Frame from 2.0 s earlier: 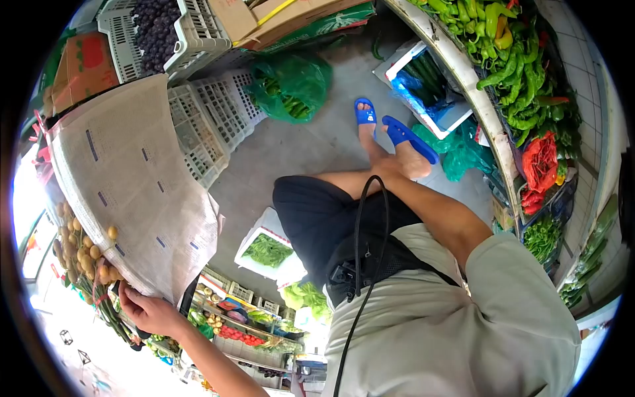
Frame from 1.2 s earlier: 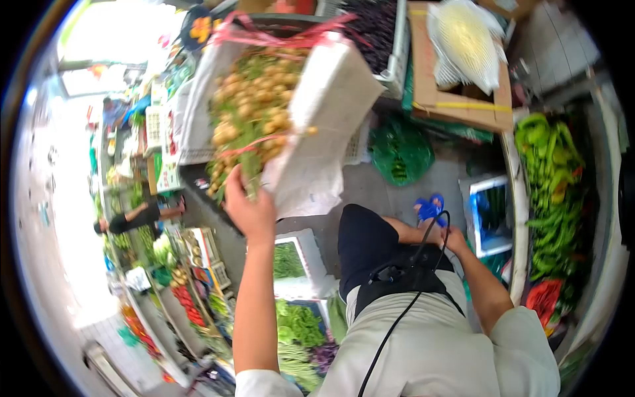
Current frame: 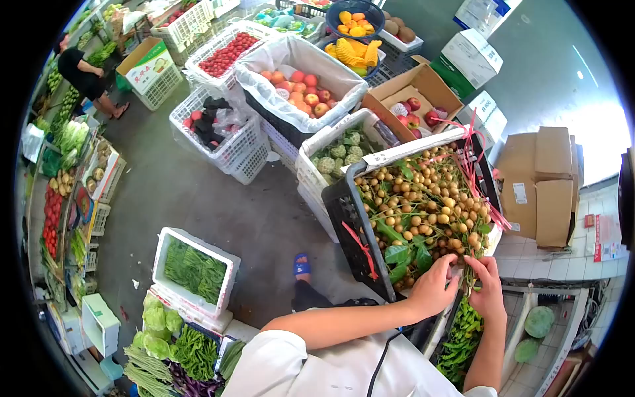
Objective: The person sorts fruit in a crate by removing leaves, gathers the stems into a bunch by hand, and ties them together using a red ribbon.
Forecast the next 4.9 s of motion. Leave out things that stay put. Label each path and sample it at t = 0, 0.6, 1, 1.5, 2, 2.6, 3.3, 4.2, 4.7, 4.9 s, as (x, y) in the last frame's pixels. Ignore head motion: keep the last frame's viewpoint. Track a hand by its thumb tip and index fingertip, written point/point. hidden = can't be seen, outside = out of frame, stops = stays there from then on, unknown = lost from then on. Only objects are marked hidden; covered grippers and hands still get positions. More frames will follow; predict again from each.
tied bunch of yellow wampee fruit: (458, 230) (462, 244) (482, 230) (448, 47) (319, 10) (303, 67) (292, 92) (289, 90) stops
left hand: (456, 277)/(454, 256) (454, 269)/(475, 246) (493, 238)/(498, 218) outside outside (292, 46)/(294, 54) (284, 74)/(291, 80) (450, 185)/(448, 179) (470, 254)/(480, 254) (463, 279)/(477, 280)
right hand: (472, 281)/(469, 258) (461, 278)/(477, 260) (410, 319)/(423, 311) (402, 279)/(414, 270) (404, 277)/(411, 271) (405, 276)/(411, 272) (405, 277)/(414, 270) (395, 311)/(404, 299) (452, 311)/(454, 283) (476, 303)/(488, 279)

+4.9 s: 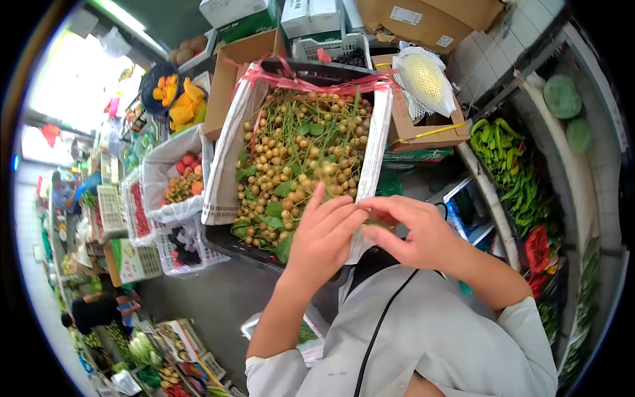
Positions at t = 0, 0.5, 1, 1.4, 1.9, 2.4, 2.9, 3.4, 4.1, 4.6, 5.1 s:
loose bunch of yellow wampee sprigs: (322, 179) (295, 198) (282, 240) (237, 263) (247, 249) (242, 259) (251, 245) (281, 225) (284, 231) (230, 259) (245, 255)
handful of green leaves: hidden hidden hidden hidden hidden hidden hidden hidden hidden (284, 218) (263, 191)
left hand: (347, 221)/(362, 207) (332, 226)/(309, 212) (321, 232)/(333, 197) (286, 253)/(293, 243) (275, 247)/(300, 260) (282, 259)/(300, 280) (284, 246)/(308, 264) (306, 226)/(330, 199) (303, 229)/(324, 215) (244, 280)/(260, 287) (274, 248)/(295, 232)
right hand: (369, 245)/(364, 200) (356, 194)/(360, 198) (360, 216)/(367, 229) (272, 145)/(269, 144) (297, 129)/(299, 128) (343, 139)/(314, 135) (324, 135)/(334, 119) (314, 99)/(323, 102) (328, 237)/(318, 222) (319, 142)/(327, 135) (312, 147)/(316, 126)

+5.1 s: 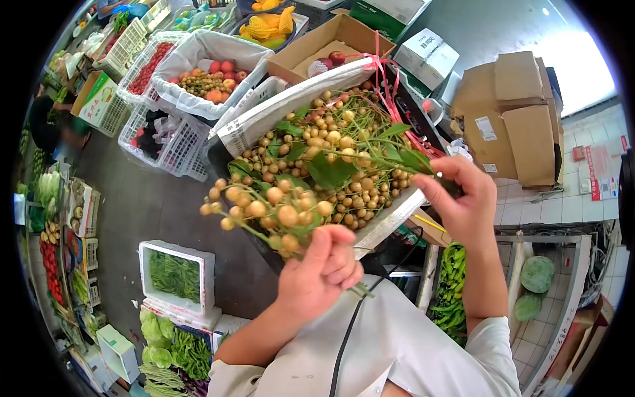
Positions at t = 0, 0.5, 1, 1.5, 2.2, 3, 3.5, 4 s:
loose bunch of yellow wampee sprigs: (273, 213) (294, 207) (311, 207) (310, 194) (310, 207) (297, 199) (326, 189) (345, 175)
handful of green leaves: (335, 171) (340, 191) (355, 204) (338, 213) (380, 238) (387, 239) (506, 209) (419, 265)
left hand: (311, 230)/(350, 234) (343, 222)/(362, 214) (350, 231)/(369, 232) (302, 218)/(326, 248) (318, 237)/(346, 253) (327, 224)/(334, 247) (320, 231)/(324, 256) (333, 208)/(340, 229)
right hand: (417, 182)/(429, 170) (375, 240)/(368, 230) (367, 228)/(367, 231) (374, 215)/(375, 215) (373, 233)/(384, 231) (441, 221)/(430, 242) (518, 222)/(508, 227) (419, 262)/(418, 270)

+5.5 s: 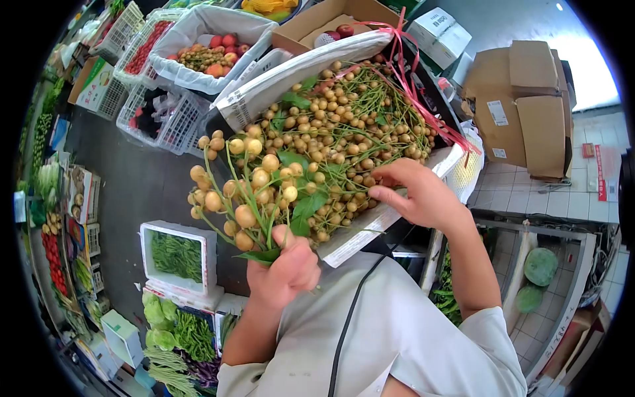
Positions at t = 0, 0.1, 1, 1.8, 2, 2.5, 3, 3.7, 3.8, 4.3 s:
loose bunch of yellow wampee sprigs: (248, 194) (247, 193) (333, 181) (331, 196) (306, 190) (272, 173) (242, 203) (329, 180) (338, 178) (325, 184)
green leafy twig: (303, 194) (303, 194) (303, 194) (303, 194) (303, 194) (303, 194) (320, 109) (441, 98) (455, 101) (408, 130)
left hand: (301, 251)/(282, 257) (301, 249)/(282, 254) (362, 208)/(379, 223) (351, 230)/(353, 258) (312, 243)/(317, 270) (232, 233)/(271, 260) (238, 260)/(271, 279) (375, 203)/(383, 214) (379, 205)/(388, 214) (374, 213)/(386, 218)
right hand: (378, 191)/(380, 181) (376, 198)/(378, 188) (392, 245)/(387, 227) (456, 161)/(463, 150) (471, 210)/(474, 202) (381, 165)/(385, 138) (407, 136)/(399, 138) (443, 163)/(433, 166) (445, 172)/(434, 171) (396, 200)/(393, 207)

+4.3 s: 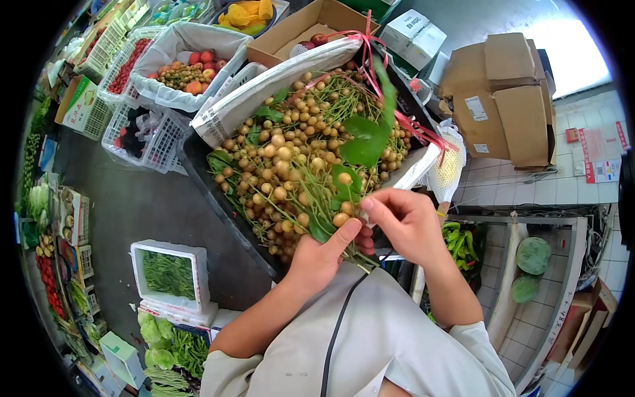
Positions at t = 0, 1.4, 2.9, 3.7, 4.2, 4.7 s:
loose bunch of yellow wampee sprigs: (298, 194) (310, 182) (177, 212) (215, 345) (260, 327) (242, 275)
green leafy twig: (369, 134) (439, 248) hidden hidden hidden hidden
single sprig of yellow wampee fruit: hidden hidden hidden (318, 100) (307, 109) hidden
left hand: (347, 218)/(361, 223) (337, 243)/(366, 206) (206, 302)/(256, 330) (278, 375)/(315, 374) (320, 355)/(353, 352) (313, 322)/(341, 328)
right hand: (367, 205)/(366, 212) (380, 263)/(383, 256) (409, 153)/(408, 136) (365, 102)/(350, 93) (375, 98)/(366, 76) (383, 134)/(370, 100)

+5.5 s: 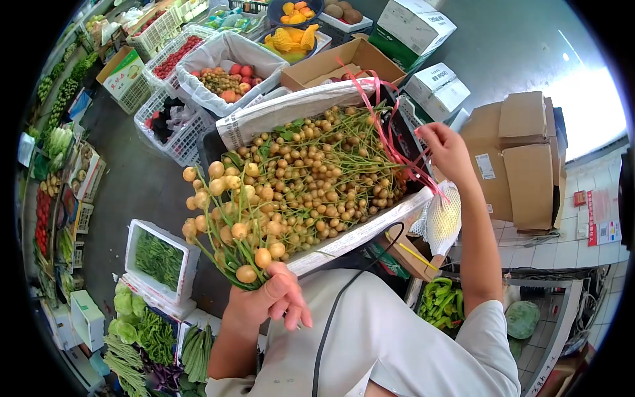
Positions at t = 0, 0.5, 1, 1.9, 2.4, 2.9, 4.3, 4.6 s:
loose bunch of yellow wampee sprigs: (233, 220) (240, 223) (234, 230) (243, 222) (246, 212) (264, 209) (267, 211) (264, 221)
red ribbon: (395, 149) (391, 138) (386, 144) (376, 138) stops
single sprig of yellow wampee fruit: hidden hidden hidden hidden (360, 122) (350, 174) (323, 173) (276, 188)
left hand: (278, 279)/(295, 300) (280, 283)/(299, 303) (280, 283)/(297, 303) (290, 274)/(302, 296) (313, 252)/(320, 274) (335, 223)/(344, 242) (334, 229)/(347, 247) (335, 242)/(351, 261)
right hand: (416, 137)/(420, 139) (396, 153)/(394, 148) (401, 179)/(405, 167) (384, 177)/(395, 163) (418, 133)/(429, 149) (396, 178)/(406, 181) (375, 193)/(377, 179) (347, 241)/(338, 218)

